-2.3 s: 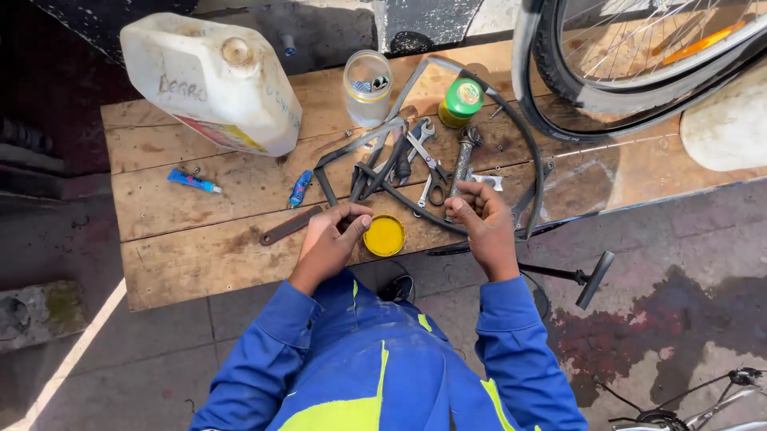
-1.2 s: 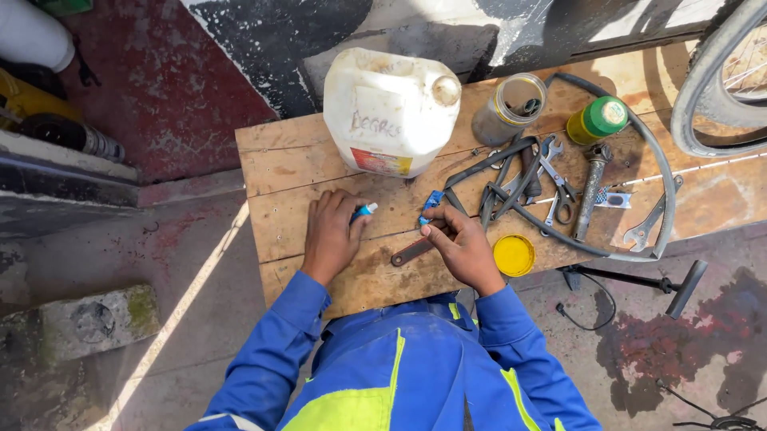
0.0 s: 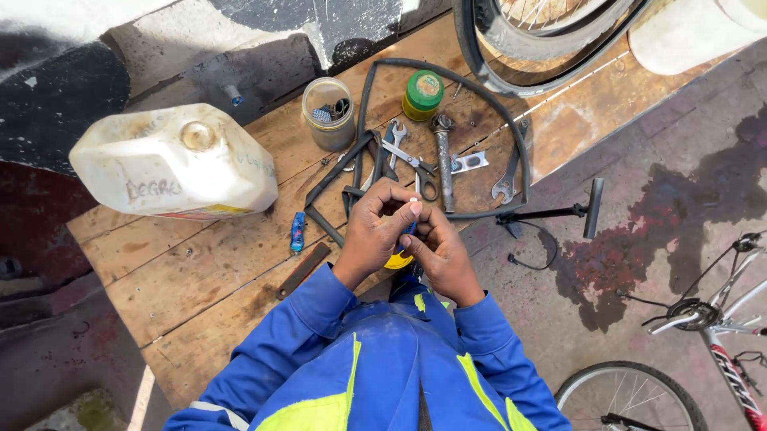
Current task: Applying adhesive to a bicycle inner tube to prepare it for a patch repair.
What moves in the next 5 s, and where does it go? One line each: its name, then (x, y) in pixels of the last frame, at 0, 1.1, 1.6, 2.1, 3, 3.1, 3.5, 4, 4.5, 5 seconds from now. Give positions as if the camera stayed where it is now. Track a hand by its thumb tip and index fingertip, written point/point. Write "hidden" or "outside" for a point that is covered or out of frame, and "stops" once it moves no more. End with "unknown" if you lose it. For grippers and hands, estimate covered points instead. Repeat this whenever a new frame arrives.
blue glue tube: (407, 227) (390, 195) (398, 208) (389, 220) (395, 225) (396, 226) (396, 225) (397, 213) (396, 201) (345, 189)
small white glue cap: (413, 202) hidden (453, 191) (418, 206) (412, 221) (412, 222) (412, 217) (411, 207) (461, 175) (544, 183)
left hand: (418, 204)/(418, 197) (397, 197)/(395, 186) (411, 212)/(409, 205) (405, 217)/(411, 204) (409, 231)/(396, 226) (408, 233)/(397, 228) (410, 232)/(394, 227) (412, 218)/(398, 213) (410, 205)/(399, 203) (353, 188)/(362, 178)
right hand: (399, 235)/(400, 219) (399, 187)/(401, 187) (449, 188)/(448, 181) (416, 207)/(417, 196) (411, 221)/(411, 213) (413, 221)/(413, 213) (411, 215)/(408, 206) (412, 200)/(410, 207) (459, 175)/(458, 168) (547, 189)/(545, 180)

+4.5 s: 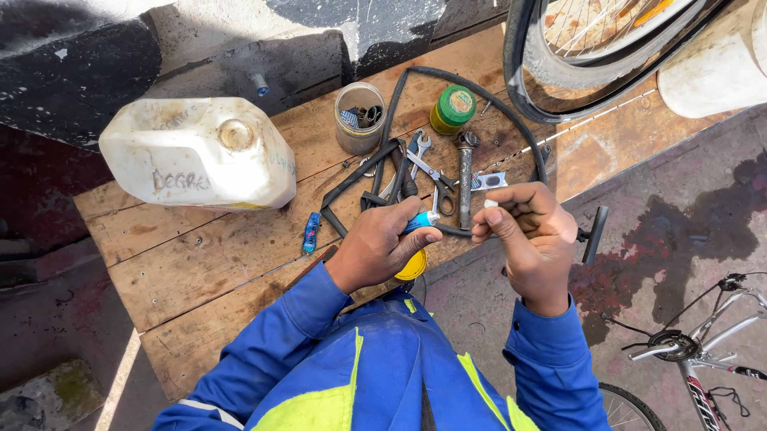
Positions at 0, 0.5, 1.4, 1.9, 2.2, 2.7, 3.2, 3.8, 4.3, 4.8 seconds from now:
blue glue tube: (419, 221) (369, 202) (375, 223) (385, 226) (385, 227) (389, 225) (420, 200) (421, 205) (456, 198) (483, 205)
small white glue cap: (490, 205) (566, 218) hidden hidden hidden hidden (387, 227) hidden hidden hidden
black bicycle inner tube: (386, 148) (386, 148) (386, 148) (386, 148) (386, 148) (386, 148) (377, 170) (376, 194) (399, 206) (416, 219)
left hand: (436, 229)/(423, 224) (380, 205)/(388, 195) (389, 228)/(387, 212) (399, 232)/(394, 213) (399, 235)/(394, 215) (402, 231)/(393, 212) (359, 209)/(339, 186) (356, 209)/(356, 198) (363, 220)/(380, 216) (398, 243)/(407, 219)
right hand: (491, 207)/(490, 198) (569, 226)/(569, 216) (413, 233)/(407, 225) (406, 235)/(407, 232) (408, 236)/(404, 227) (399, 249)/(394, 220) (411, 209)/(406, 203) (393, 206)/(391, 205) (425, 188)/(419, 191) (444, 187)/(443, 205)

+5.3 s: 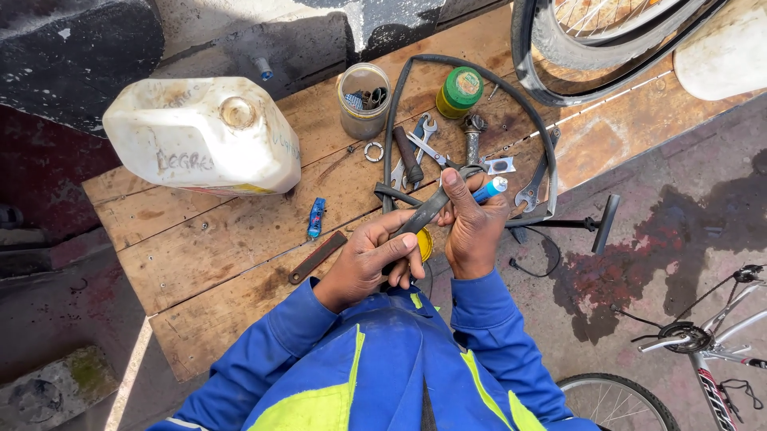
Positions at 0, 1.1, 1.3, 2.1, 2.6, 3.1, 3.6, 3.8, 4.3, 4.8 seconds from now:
blue glue tube: (488, 190) (463, 219) (468, 219) (455, 202) (444, 205) (438, 209) (441, 202) (434, 205) (437, 196) (437, 208)
black bicycle inner tube: (427, 211) (419, 206) (420, 204) (411, 194) (409, 187) (416, 188) (417, 188) (414, 188) (415, 185) (415, 192)
left hand: (413, 238)/(433, 215) (416, 238)/(423, 199) (412, 234)/(426, 196) (406, 225)/(421, 185) (405, 221)/(415, 179) (412, 231)/(417, 185) (411, 230)/(417, 183) stops
right hand: (447, 168)/(452, 198) (472, 229)/(467, 212) (481, 226)/(473, 209) (477, 201)/(461, 190) (450, 206)/(448, 193) (446, 209)/(442, 198) (445, 197)/(439, 185) (437, 202)/(431, 192) (440, 191)/(434, 184) (434, 204)/(430, 199)

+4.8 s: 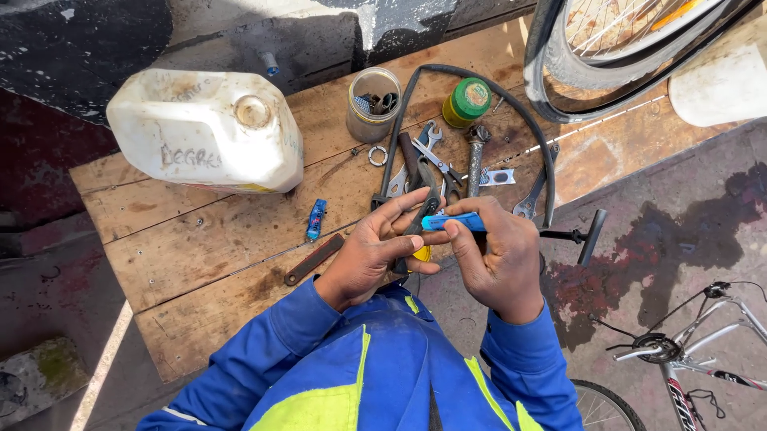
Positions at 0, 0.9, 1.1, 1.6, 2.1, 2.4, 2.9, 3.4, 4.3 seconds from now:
blue glue tube: (453, 223) (472, 205) (465, 215) (469, 216) (465, 215) (458, 220) (458, 217) (474, 205) (507, 181)
left hand: (422, 244)/(429, 190) (426, 249)/(431, 194) (423, 248)/(431, 194) (416, 246)/(425, 185) (414, 250)/(423, 187) (411, 246)/(419, 186) (413, 247)/(421, 185) (412, 243)/(420, 188) (402, 225)/(411, 208)
right hand: (451, 219)/(447, 213) (478, 200)/(475, 193) (470, 210)/(465, 204) (475, 208)/(467, 202) (470, 209)/(463, 201) (463, 215)/(455, 209) (460, 210)/(455, 204) (479, 199)/(473, 194) (531, 184)/(512, 170)

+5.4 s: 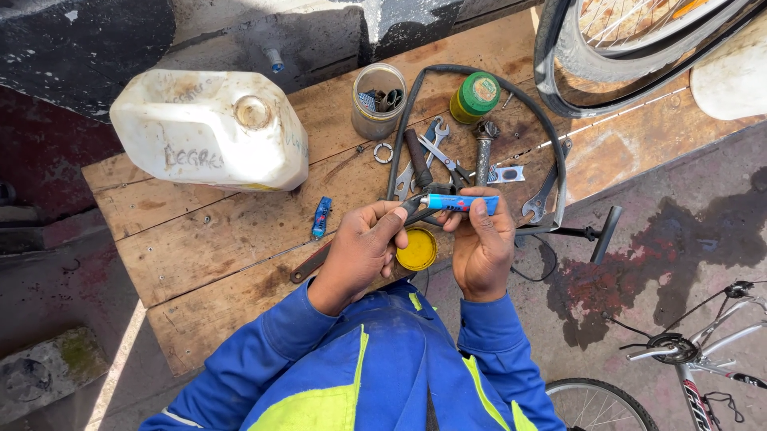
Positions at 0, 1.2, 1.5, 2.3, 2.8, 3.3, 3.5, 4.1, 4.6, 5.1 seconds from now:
blue glue tube: (460, 204) (471, 213) (468, 214) (485, 202) (436, 238) (395, 217) (367, 205) (306, 206) (342, 232) (322, 228)
black bicycle inner tube: (415, 205) (419, 211) (420, 205) (415, 195) (417, 179) (402, 174) (390, 158) (340, 143) (339, 175) (341, 161)
left hand: (402, 213)/(415, 208) (410, 218)/(415, 199) (409, 213)/(415, 192) (398, 208)/(396, 188) (412, 227)/(408, 204) (398, 229)/(397, 211) (371, 214)/(369, 200) (310, 217)/(307, 200) (345, 242)/(345, 223) (327, 240)/(325, 222)
right hand: (482, 201)/(465, 190) (489, 209)/(473, 203) (485, 210)/(471, 205) (502, 201)/(491, 191) (441, 253)/(443, 238) (396, 253)/(404, 232) (446, 215)/(447, 212) (394, 216)/(398, 210) (370, 205)/(369, 215) (436, 231)/(449, 214)

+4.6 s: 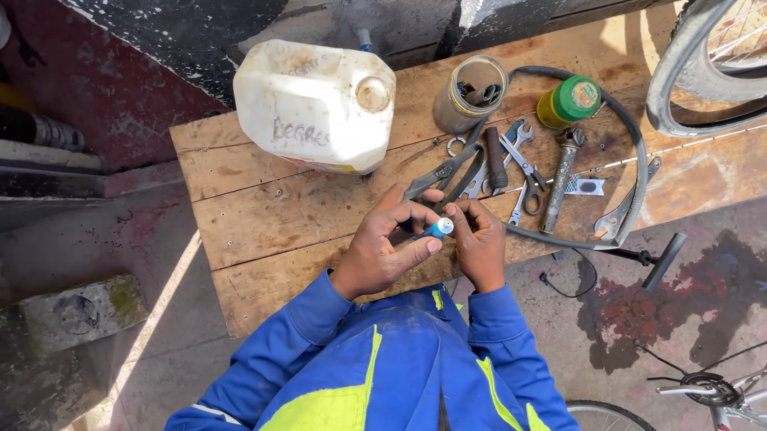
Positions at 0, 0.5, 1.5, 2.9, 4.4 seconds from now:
blue glue tube: (437, 230) (426, 224) (480, 247) (480, 231) (482, 229)
black bicycle inner tube: (443, 171) (459, 158) (480, 192) (487, 178) (496, 184)
left hand: (441, 241)/(440, 221) (431, 237)/(428, 218) (487, 259)/(478, 237) (487, 240)/(485, 221) (490, 235)/(492, 219)
right hand: (451, 203)/(447, 213) (509, 238)/(526, 223) (483, 219)/(489, 226) (515, 225)/(509, 215) (518, 223)/(511, 223)

